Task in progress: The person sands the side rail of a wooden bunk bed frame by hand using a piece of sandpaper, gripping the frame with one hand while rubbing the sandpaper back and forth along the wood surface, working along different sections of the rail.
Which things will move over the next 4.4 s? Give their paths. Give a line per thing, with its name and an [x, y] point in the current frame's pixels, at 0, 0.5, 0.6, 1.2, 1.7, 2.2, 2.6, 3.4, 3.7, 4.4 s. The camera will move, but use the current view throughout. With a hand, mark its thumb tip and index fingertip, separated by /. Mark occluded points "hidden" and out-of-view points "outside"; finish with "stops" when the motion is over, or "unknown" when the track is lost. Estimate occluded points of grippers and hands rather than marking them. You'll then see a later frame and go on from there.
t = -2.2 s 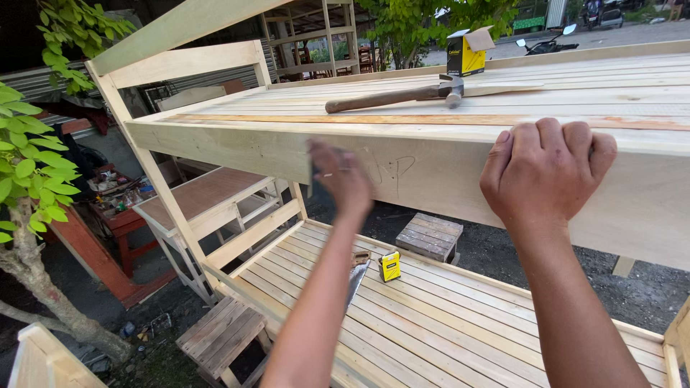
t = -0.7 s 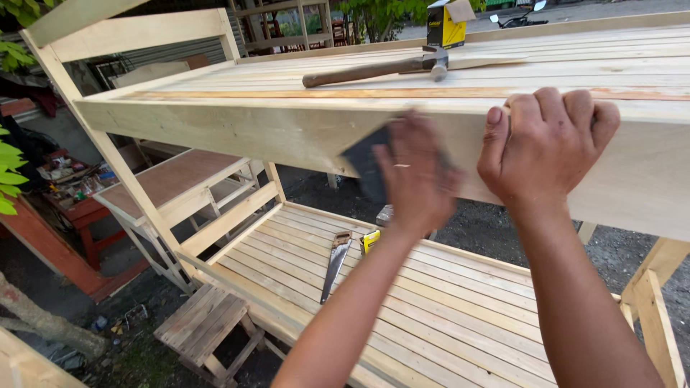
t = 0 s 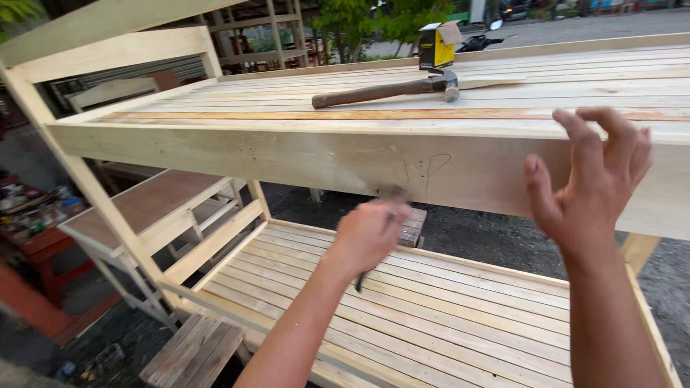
dark sandpaper sheet: [372, 246] [461, 290] [470, 292] [498, 170] [503, 201] [482, 228] [508, 197] [487, 197] [528, 192] [533, 223]
left hand: [405, 212]/[399, 214] [469, 223]/[473, 234] [475, 235]/[476, 233] [428, 137]/[415, 127] [428, 139]/[415, 129] [423, 139]/[413, 129] [417, 137]/[411, 131] [411, 136]/[412, 128] [410, 136]/[413, 130] [413, 141]/[413, 131]
right hand: [536, 164]/[554, 135] [510, 321]/[483, 237] [506, 320]/[479, 244] [443, 193]/[483, 120] [462, 202]/[490, 171] [456, 213]/[469, 183] [498, 205]/[519, 154] [478, 211]/[488, 161] [516, 192]/[553, 159] [496, 213]/[512, 180]

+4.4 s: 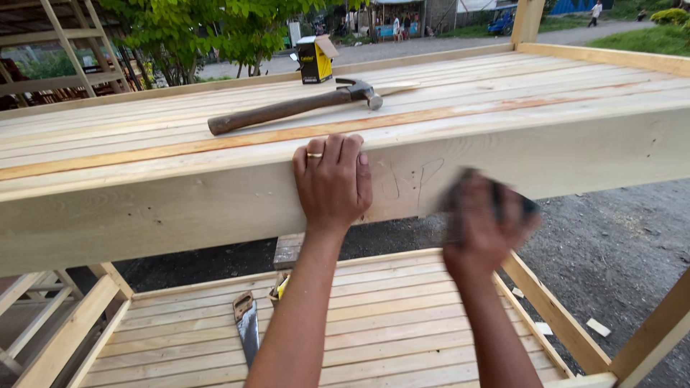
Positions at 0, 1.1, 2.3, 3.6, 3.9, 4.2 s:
dark sandpaper sheet: [485, 207] [406, 228] [454, 179] [329, 177] [466, 183] [416, 178]
left hand: [364, 154]/[359, 143] [361, 155]/[358, 141] [356, 154]/[359, 141] [237, 149]/[242, 160] stops
right hand: [446, 207]/[458, 173] [397, 234]/[403, 205] [432, 192]/[458, 136] [320, 215]/[281, 185] [435, 236]/[405, 190] [398, 224]/[358, 192]

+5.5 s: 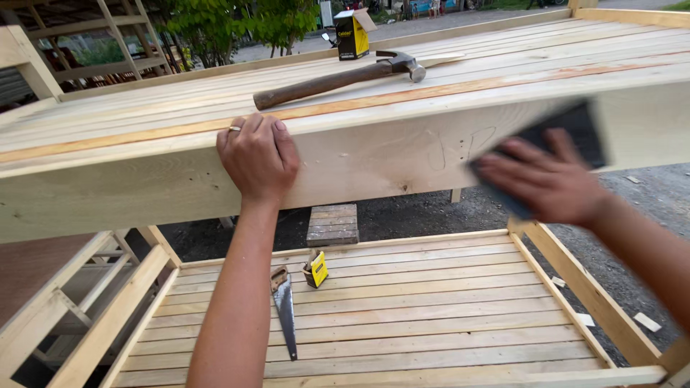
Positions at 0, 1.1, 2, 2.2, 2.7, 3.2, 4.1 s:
dark sandpaper sheet: [541, 156] [359, 184] [387, 141] [421, 189] [401, 223] [384, 207] [386, 183]
left hand: [278, 123]/[280, 133] [270, 132]/[274, 141] [307, 136]/[294, 134] [342, 166]/[309, 136] [377, 167]/[355, 140] [399, 146]/[357, 142] [362, 136]/[343, 147]
right hand: [506, 209]/[472, 168] [345, 213]/[317, 164] [333, 155]/[342, 106] [374, 192]/[406, 155] [388, 229]/[414, 196] [353, 224]/[372, 184] [365, 205]/[372, 165]

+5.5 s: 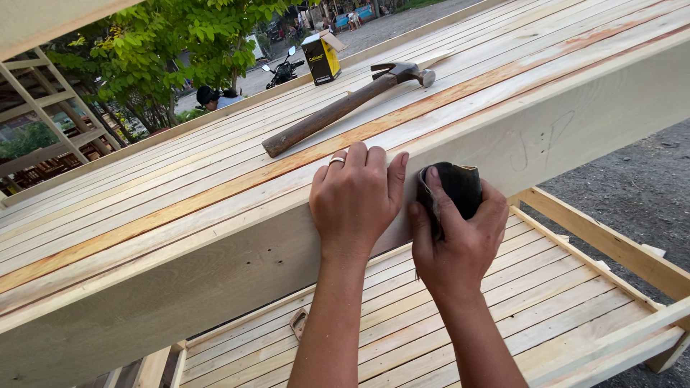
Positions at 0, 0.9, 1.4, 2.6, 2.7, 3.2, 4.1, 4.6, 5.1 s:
dark sandpaper sheet: [451, 196] [442, 197] [427, 203] [417, 217] [424, 214] [448, 195] [474, 188] [492, 218] [431, 218]
left hand: [404, 153]/[377, 169] [402, 153]/[377, 172] [400, 155]/[377, 171] [355, 157]/[347, 177] [357, 156]/[350, 177] [351, 160]/[345, 179] [347, 162]/[337, 184] [426, 181]/[377, 161] [410, 171]/[380, 159]
right hand: [417, 213]/[431, 182] [439, 222]/[424, 191] [435, 219]/[419, 187] [438, 233]/[418, 199] [438, 232]/[413, 200] [443, 212]/[429, 182] [470, 210]/[450, 177] [469, 212]/[474, 184] [424, 225]/[414, 187]

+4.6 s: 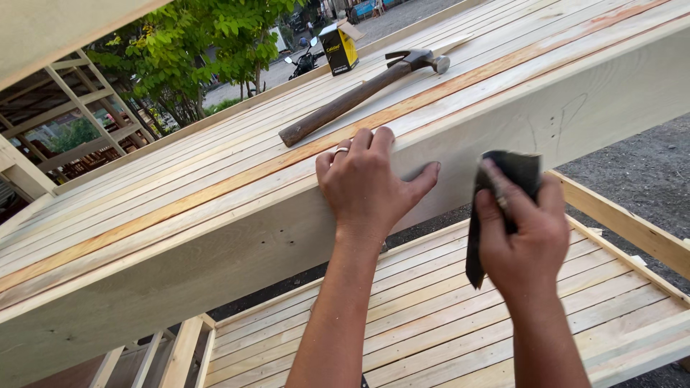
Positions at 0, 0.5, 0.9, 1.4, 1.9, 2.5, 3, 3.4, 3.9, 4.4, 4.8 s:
dark sandpaper sheet: [502, 205] [441, 205] [443, 213] [443, 203] [444, 202] [433, 206] [449, 198] [438, 198] [433, 204] [520, 165] [516, 157]
left hand: [437, 168]/[388, 149] [419, 157]/[391, 146] [404, 150]/[390, 145] [405, 152]/[391, 147] [404, 150]/[391, 149] [397, 152]/[389, 149] [394, 153]/[387, 149] [396, 152]/[389, 147] [396, 150]/[388, 148] [394, 150]/[388, 146] [388, 153]/[386, 141]
right hand: [479, 199]/[485, 171] [434, 211]/[425, 174] [435, 215]/[424, 179] [438, 216]/[429, 182] [440, 213]/[429, 183] [436, 221]/[418, 182] [443, 213]/[431, 176] [435, 213]/[421, 179] [433, 205]/[419, 172] [492, 176]/[502, 153] [481, 174]/[477, 141]

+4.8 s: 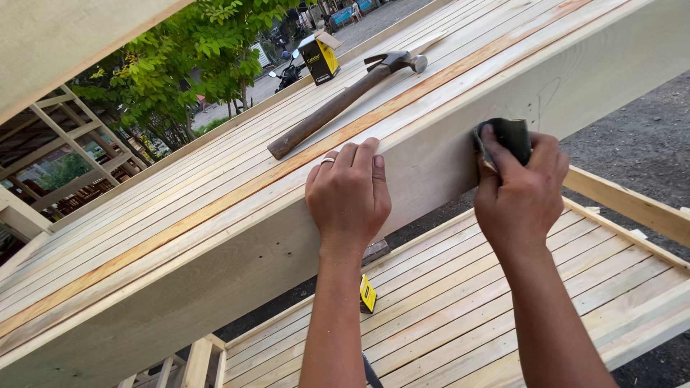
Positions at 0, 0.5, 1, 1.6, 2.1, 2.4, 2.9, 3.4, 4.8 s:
dark sandpaper sheet: [503, 145] [435, 216] [418, 278] [423, 247] [422, 248] [423, 248] [416, 277] [395, 332] [414, 214]
left hand: [377, 155]/[374, 143] [400, 214]/[396, 185] [385, 216]/[376, 240] [397, 165]/[394, 170] [393, 167]/[392, 172] [386, 168]/[387, 177] [393, 193]/[370, 203] [391, 251]/[362, 257] [380, 169]/[371, 178]
right hand: [471, 166]/[464, 134] [437, 236]/[431, 219] [464, 103]/[463, 81] [454, 95]/[448, 97] [453, 94]/[446, 96] [449, 96]/[443, 97] [440, 100]/[435, 93] [439, 97]/[436, 94] [448, 99]/[444, 102]

